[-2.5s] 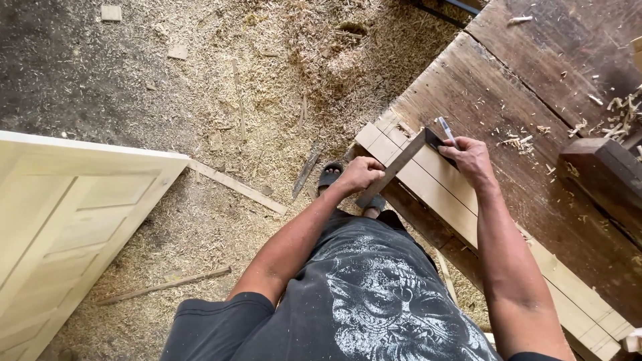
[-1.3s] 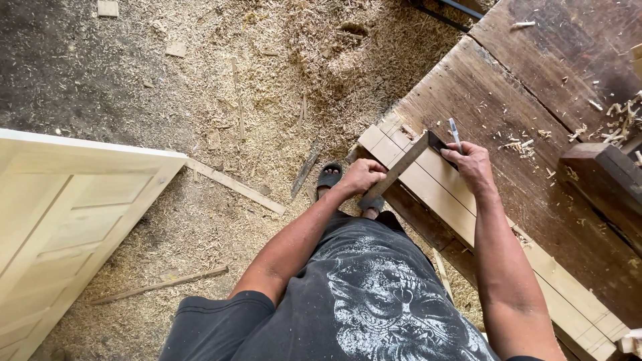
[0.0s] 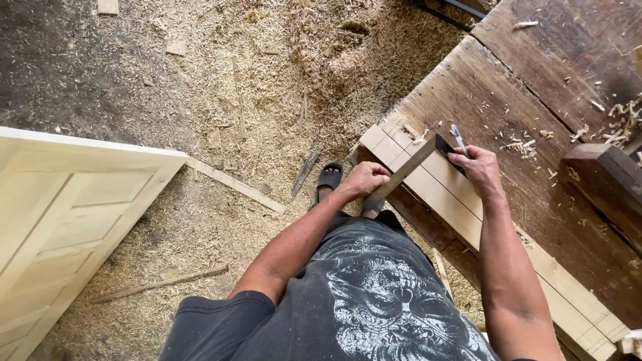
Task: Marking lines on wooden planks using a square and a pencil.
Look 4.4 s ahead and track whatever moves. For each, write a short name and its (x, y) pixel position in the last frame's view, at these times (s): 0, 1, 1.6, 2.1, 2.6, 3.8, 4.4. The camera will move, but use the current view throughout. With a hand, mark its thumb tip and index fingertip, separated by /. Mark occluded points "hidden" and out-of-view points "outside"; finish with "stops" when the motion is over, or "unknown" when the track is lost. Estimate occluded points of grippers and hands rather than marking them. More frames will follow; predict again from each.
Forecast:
metal try square: (414, 161) (403, 142) (402, 142) (402, 143) (410, 132) (404, 122) (291, 130)
white marking pen: (459, 141) (443, 124) (444, 121) (459, 106) (394, 133) (467, 105) (414, 177)
left hand: (387, 180)/(388, 175) (381, 167)/(382, 165) (379, 164)/(381, 165) (380, 165)/(382, 166) (387, 164)/(384, 169) (376, 145)/(379, 155) (285, 147)/(289, 155)
right hand: (451, 154)/(452, 151) (434, 136)/(436, 134) (432, 134)/(435, 134) (439, 110)/(430, 126) (383, 147)/(385, 147) (458, 124)/(444, 137) (395, 167)/(396, 164)

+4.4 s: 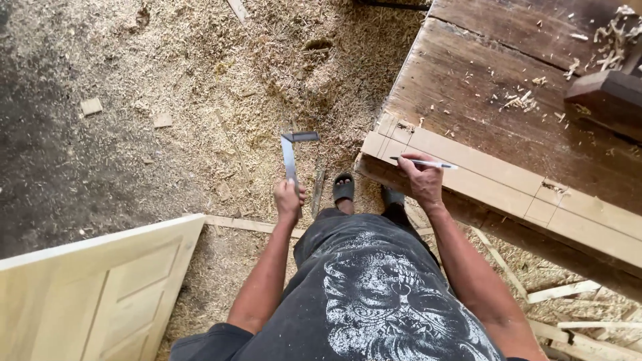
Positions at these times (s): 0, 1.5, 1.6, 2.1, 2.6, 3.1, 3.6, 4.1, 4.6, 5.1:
metal try square: (290, 160) (322, 114) (329, 109) (341, 106) (345, 107) (350, 101) (344, 96) (337, 110) stops
white marking pen: (423, 162) (492, 178) (527, 191) (609, 278) outside outside outside outside outside outside
pale plank with pencil lines: (512, 202) (512, 202) (512, 202) (512, 202) outside outside outside (635, 268) (626, 269) (622, 266)
left hand: (290, 178)/(297, 184) (339, 136)/(337, 147) (343, 131)/(341, 138) (351, 129)/(343, 137) (351, 135)/(337, 144) (352, 132)/(341, 136) (340, 133)/(337, 134) (343, 141)/(338, 139) (340, 140)/(338, 142) (343, 136)/(336, 143)
right hand: (401, 159)/(401, 156) (469, 179)/(457, 180) (501, 197)/(496, 192) (584, 274)/(582, 273) outside outside outside outside/(636, 282) outside outside/(637, 282)

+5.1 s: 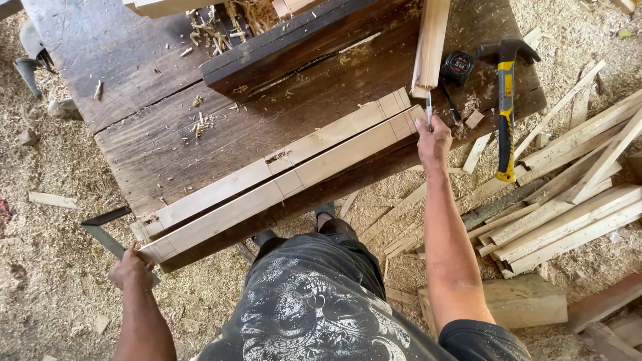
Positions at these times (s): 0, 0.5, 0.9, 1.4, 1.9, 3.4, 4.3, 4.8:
metal try square: (106, 239) (95, 251) (95, 249) (104, 240) (118, 229) (224, 155) (240, 122) (240, 122)
white marking pen: (428, 108) (433, 116) (435, 120) (433, 118) (437, 118) (449, 107) stops
pale plank with pencil lines: (284, 186) (287, 186) (291, 186) (288, 188) (284, 191) (315, 162) (308, 163) (308, 160)
pale plank with mortise holes: (274, 163) (274, 163) (274, 163) (274, 163) (274, 163) (274, 163) (274, 163) (290, 149)
left hand: (133, 246)/(137, 253) (130, 258)/(132, 257) (132, 258)/(133, 257) (131, 251)/(134, 257) (144, 243)/(143, 249) (230, 180)/(223, 180) (308, 197)/(260, 148) (305, 197)/(260, 146)
right hand: (420, 120)/(421, 127) (422, 124)/(424, 116) (422, 128)/(425, 119) (423, 127)/(424, 120) (424, 128)/(429, 121) (436, 118)/(436, 114) stops

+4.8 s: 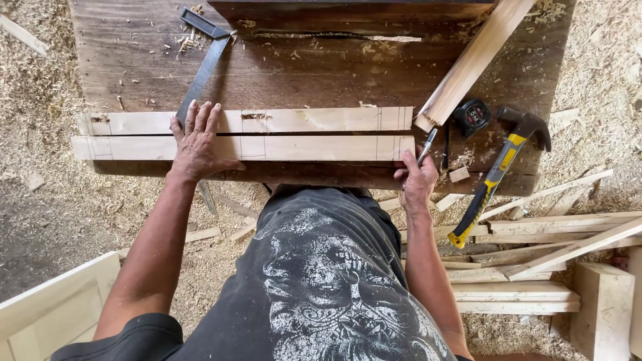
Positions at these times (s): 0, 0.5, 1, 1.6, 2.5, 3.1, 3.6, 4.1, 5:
metal try square: (205, 70) (205, 70) (205, 70) (205, 70) (205, 70) (205, 70) (205, 70) (205, 70) (322, 112)
white marking pen: (426, 146) (422, 150) (426, 149) (426, 151) (427, 154) (424, 153) (422, 152) (448, 175) (298, 138)
pale plank with pencil lines: (246, 147) (242, 146) (245, 145) (247, 145) (243, 142) (245, 144) (200, 144) (122, 154) (122, 154)
pale plank with mortise holes: (249, 120) (246, 125) (246, 125) (184, 123) stops
left hand: (244, 175)/(216, 105) (243, 174)/(215, 108) (245, 175)/(215, 110) (245, 173)/(214, 110) (248, 165)/(228, 123) (246, 163)/(230, 122) (247, 160)/(229, 120) (205, 115)/(170, 85) (255, 167)/(261, 157)
right hand: (407, 152)/(410, 146) (407, 157)/(411, 146) (408, 157)/(410, 150) (410, 155)/(411, 149) (410, 159)/(416, 146) (408, 158)/(413, 147) (406, 152)/(412, 143) (421, 166)/(422, 172) (268, 149)/(271, 147)

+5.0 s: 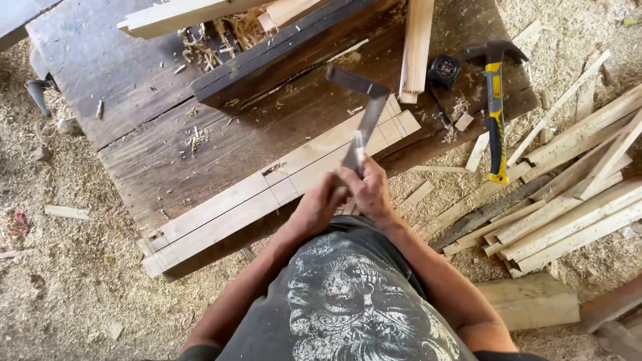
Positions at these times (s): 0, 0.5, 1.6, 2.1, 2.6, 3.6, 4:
metal try square: (368, 122) (372, 153) (375, 153) (378, 153) (381, 150) (313, 104) (98, 225)
white marking pen: (359, 150) (383, 165) (404, 157) (416, 158) (412, 154) (419, 176) (434, 132)
left hand: (335, 190)/(334, 182) (339, 134)/(341, 114) (346, 132)/(345, 116) (350, 138)/(347, 116) (364, 177)/(362, 127) (300, 153)/(305, 156) (125, 232)/(134, 230)
right hand: (341, 170)/(339, 169) (375, 178)/(377, 179) (392, 148)/(386, 145) (404, 149)/(397, 146) (397, 144)/(392, 140) (408, 158)/(391, 168) (417, 142)/(423, 133)

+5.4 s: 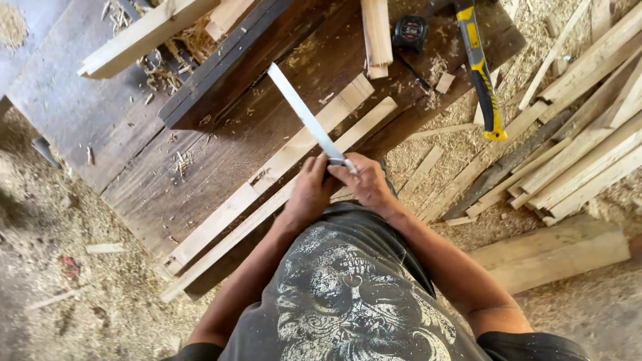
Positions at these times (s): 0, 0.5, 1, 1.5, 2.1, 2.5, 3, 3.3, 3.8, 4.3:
metal try square: (311, 120) (332, 104) (333, 100) (328, 103) (338, 100) (349, 94) stops
white marking pen: (351, 167) (378, 143) (382, 142) (390, 122) (422, 136) (395, 134) stops
left hand: (332, 177)/(327, 156) (358, 166)/(355, 128) (357, 162)/(356, 130) (354, 162)/(353, 132) (362, 160)/(362, 131) (374, 152)/(371, 122) stops
right hand: (330, 174)/(329, 166) (358, 146)/(358, 151) (364, 142)/(360, 144) (377, 107)/(367, 112) (409, 127)/(398, 140) (380, 134)/(375, 148) (378, 135)/(375, 147) (376, 139)/(375, 149) stops

